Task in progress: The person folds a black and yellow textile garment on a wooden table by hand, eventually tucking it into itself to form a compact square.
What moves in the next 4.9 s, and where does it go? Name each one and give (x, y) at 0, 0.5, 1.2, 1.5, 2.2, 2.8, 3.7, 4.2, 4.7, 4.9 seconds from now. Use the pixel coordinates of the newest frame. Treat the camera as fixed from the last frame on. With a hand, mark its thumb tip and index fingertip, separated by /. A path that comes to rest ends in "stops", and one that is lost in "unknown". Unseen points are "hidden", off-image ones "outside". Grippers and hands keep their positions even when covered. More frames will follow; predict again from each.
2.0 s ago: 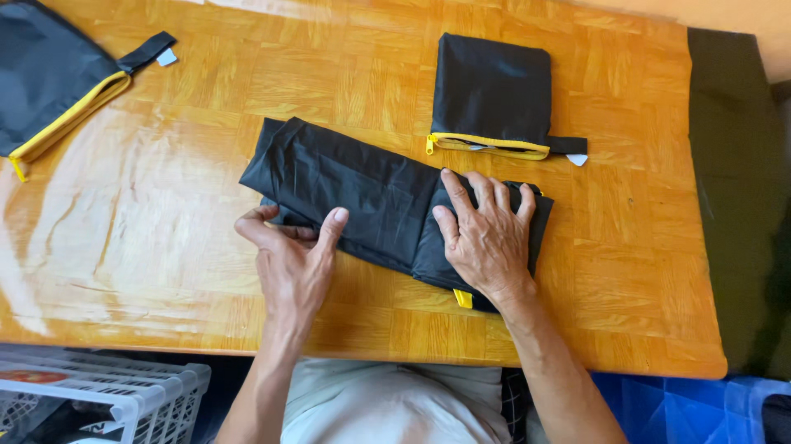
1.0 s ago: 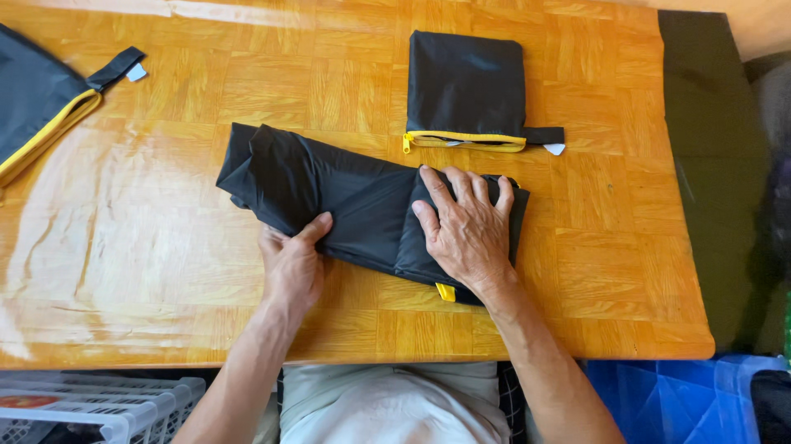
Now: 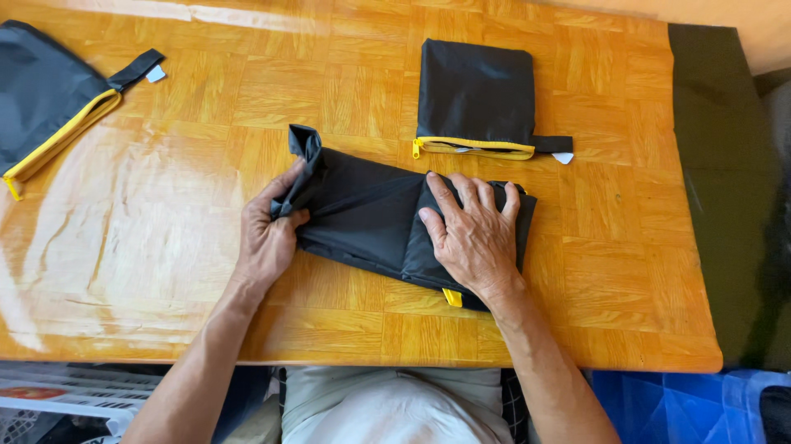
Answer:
black and yellow garment: (402, 222) (385, 216) (387, 219) (385, 217) (378, 215) (378, 229) (385, 230) (386, 222) stops
left hand: (307, 211)/(303, 160) (281, 206)/(235, 145) (395, 237)/(415, 193) (397, 280)/(412, 241) (407, 297)/(415, 260) (407, 281)/(405, 266) (305, 232)/(213, 200) (309, 210)/(283, 197) (322, 209)/(290, 188) (327, 205)/(305, 185)
right hand: (422, 211)/(430, 175) (421, 210)/(430, 175) (422, 214)/(429, 178) (428, 209)/(434, 172) (411, 216)/(421, 178) (319, 178)/(310, 168) (330, 185)/(325, 155) (331, 156)/(321, 135) (337, 154)/(329, 139) (338, 150)/(335, 139)

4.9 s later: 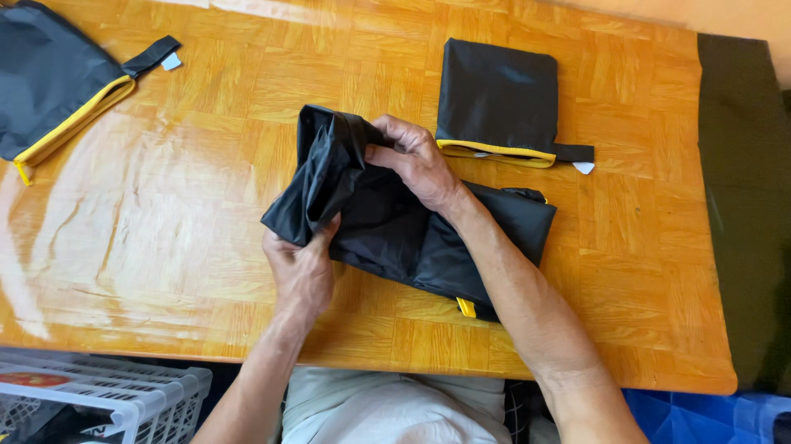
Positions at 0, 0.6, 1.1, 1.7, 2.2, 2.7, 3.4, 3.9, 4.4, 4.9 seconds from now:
black and yellow garment: (403, 224) (426, 236) (417, 233) (432, 239) (428, 238) (431, 239) (436, 240) (431, 241) (433, 235) (431, 230)
left hand: (343, 208)/(322, 186) (331, 223)/(352, 174) (326, 227)/(312, 159) (335, 238)/(364, 187) (327, 224)/(310, 192) (314, 230)/(331, 210) (340, 230)/(358, 201) (368, 187)/(368, 137) (390, 220)/(409, 171) (414, 274)/(436, 215)
right hand: (356, 151)/(354, 139) (384, 115)/(363, 108) (365, 144)/(350, 124) (349, 147)/(346, 158) (353, 168)/(353, 167) (348, 168)/(350, 168) (337, 183)/(340, 171) (367, 163)/(362, 167) (408, 119)/(411, 96) (476, 98)/(421, 82)

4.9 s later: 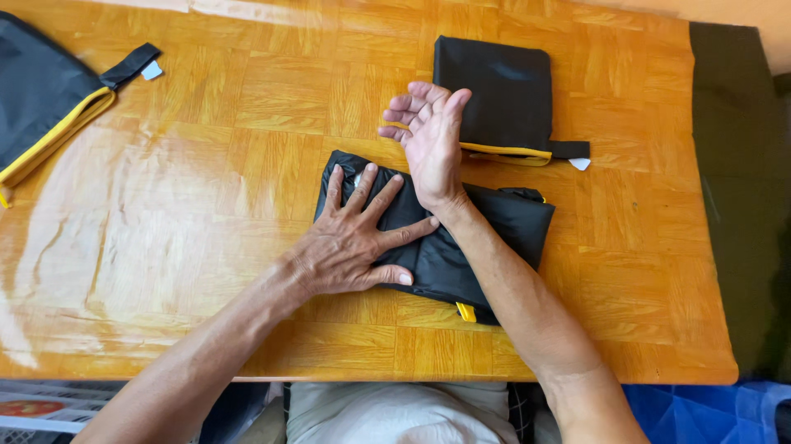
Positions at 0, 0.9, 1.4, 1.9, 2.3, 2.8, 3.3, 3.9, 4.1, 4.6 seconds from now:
black and yellow garment: (430, 237) (448, 237) (449, 237) (457, 236) (460, 232) (460, 228) (404, 216) (396, 221) (399, 223) (387, 225)
left hand: (414, 283)/(434, 221) (448, 283)/(458, 223) (448, 281)/(460, 221) (446, 283)/(456, 222) (446, 282)/(455, 222) (441, 263)/(459, 219) (428, 281)/(442, 221) (419, 272)/(428, 231) (411, 274)/(418, 239) (416, 320)/(396, 282)
right hand: (470, 100)/(413, 85) (453, 238)/(471, 190) (453, 241)/(470, 190) (590, 246)/(600, 224) (513, 265)/(563, 248) (463, 271)/(511, 257) (398, 336)/(417, 214) (413, 149)/(397, 161) (410, 155)/(412, 177) (417, 154)/(424, 180)

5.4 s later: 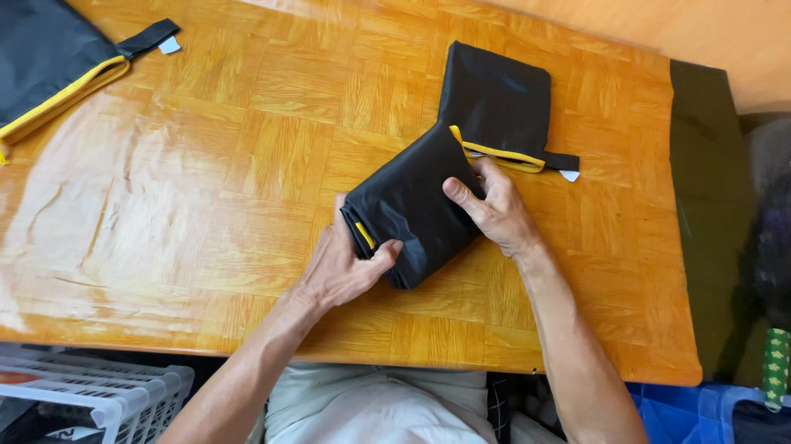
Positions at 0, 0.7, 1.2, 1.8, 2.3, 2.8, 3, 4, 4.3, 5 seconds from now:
black and yellow garment: (414, 207) (405, 206) (422, 207) (413, 231) (444, 255) (451, 256) (449, 259) (457, 263) (453, 257) (457, 247)
left hand: (390, 242)/(362, 214) (389, 234)/(317, 169) (371, 242)/(360, 141) (421, 245)/(351, 172) (435, 238)/(428, 165) (423, 248)/(396, 226) (416, 246)/(396, 229) (428, 231)/(421, 227) (434, 206)/(399, 162) (471, 227)/(417, 144)
right hand: (438, 175)/(452, 173) (435, 176)/(462, 184) (438, 241)/(472, 163) (423, 277)/(411, 275) (442, 211)/(448, 199) (431, 211)/(452, 200) (419, 204)/(446, 203) (435, 216)/(464, 222) (441, 210)/(467, 208) (481, 214)/(470, 162)

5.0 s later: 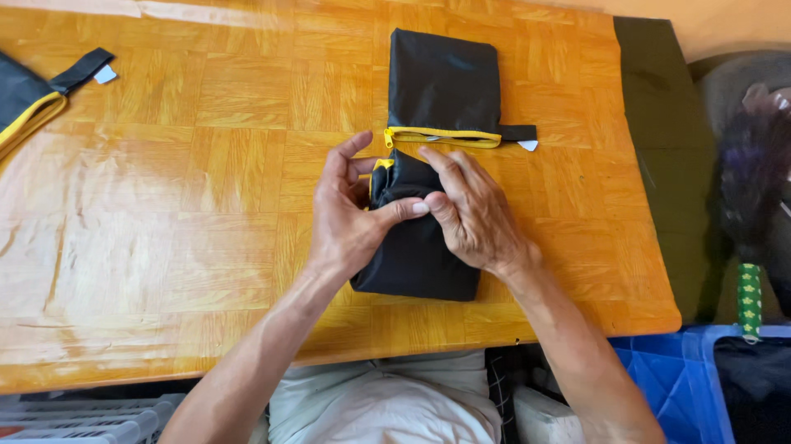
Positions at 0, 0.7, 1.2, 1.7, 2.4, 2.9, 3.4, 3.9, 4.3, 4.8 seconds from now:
black and yellow garment: (417, 232) (412, 236) (416, 227) (426, 218) (424, 203) (422, 201) (394, 198) (370, 224) stops
left hand: (428, 211)/(365, 137) (402, 186)/(377, 181) (404, 236)/(374, 211) (429, 229)/(363, 142) (403, 197)/(376, 159) (392, 205)/(340, 152) (396, 203)/(355, 183) (425, 246)/(399, 146) (425, 239)/(409, 158) (424, 227)/(410, 159)
right hand: (432, 196)/(417, 146) (410, 193)/(409, 149) (418, 189)/(431, 140) (451, 148)/(469, 163) (482, 153)/(480, 165) (479, 157)/(484, 165) (449, 115)/(447, 156) (383, 141)/(406, 147) (437, 174)/(440, 175) (427, 245)/(437, 214)

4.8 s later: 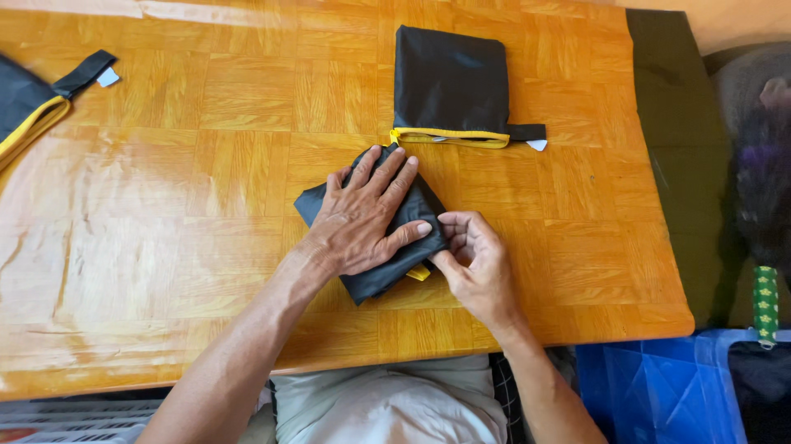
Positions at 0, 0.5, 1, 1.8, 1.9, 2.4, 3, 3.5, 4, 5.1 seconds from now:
black and yellow garment: (374, 224) (375, 221) (372, 223) (374, 224) (375, 224) (371, 225) (373, 204) (375, 197) (383, 159) (381, 182)
left hand: (429, 231)/(414, 161) (431, 233)/(416, 161) (425, 243)/(415, 163) (429, 247)/(401, 144) (429, 250)/(402, 146) (424, 247)/(392, 136) (380, 189)/(340, 174) (360, 197)/(332, 180) (403, 201)/(355, 140) (371, 199)/(350, 158)
right hand: (432, 248)/(442, 217) (452, 240)/(439, 211) (413, 200)/(428, 196) (399, 173)/(394, 170) (396, 169)/(391, 169) (388, 168)/(408, 164) (414, 155)/(432, 131) (424, 168)/(435, 151) (396, 157)/(443, 148) (414, 168)/(453, 136)

